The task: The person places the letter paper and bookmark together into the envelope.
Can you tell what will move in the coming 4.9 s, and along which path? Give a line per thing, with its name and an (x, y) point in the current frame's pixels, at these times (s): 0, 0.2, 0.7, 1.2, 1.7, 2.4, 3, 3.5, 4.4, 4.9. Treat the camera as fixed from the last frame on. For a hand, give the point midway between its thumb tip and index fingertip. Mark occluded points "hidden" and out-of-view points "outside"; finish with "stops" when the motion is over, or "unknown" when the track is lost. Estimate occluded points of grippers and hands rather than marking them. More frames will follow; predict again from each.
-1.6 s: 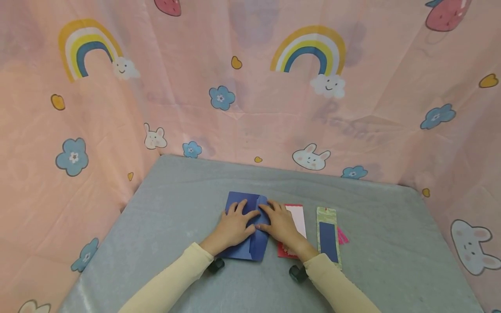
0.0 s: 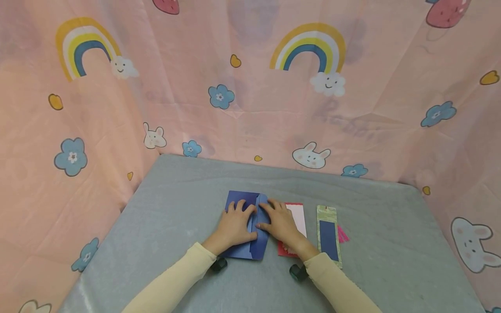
right hand: (265, 213) (265, 213) (266, 211) (269, 208) (278, 207) (292, 209) (300, 213) (304, 215) (304, 220) (304, 221)

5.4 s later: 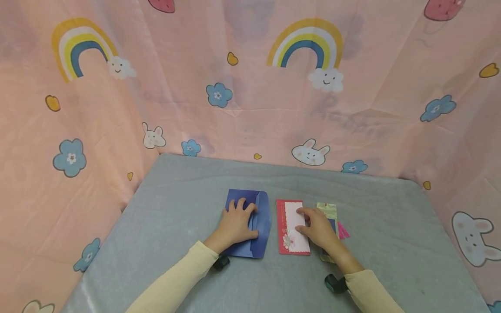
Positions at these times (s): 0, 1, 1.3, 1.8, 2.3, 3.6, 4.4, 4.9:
red and white letter paper: (292, 227) (292, 227) (292, 227) (292, 227) (292, 226) (292, 220) (288, 219) (283, 220)
right hand: (304, 219) (303, 218) (302, 218) (303, 218) (302, 217) (302, 210) (298, 208) (293, 210)

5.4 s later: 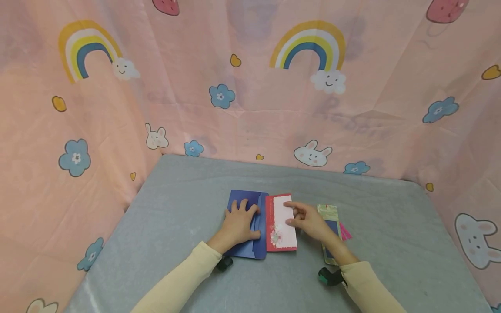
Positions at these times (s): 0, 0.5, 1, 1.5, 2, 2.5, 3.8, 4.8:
red and white letter paper: (281, 223) (279, 223) (278, 224) (277, 224) (274, 224) (272, 223) (268, 222) (266, 222)
right hand: (291, 212) (291, 211) (289, 213) (289, 214) (287, 213) (284, 212) (280, 212) (279, 212)

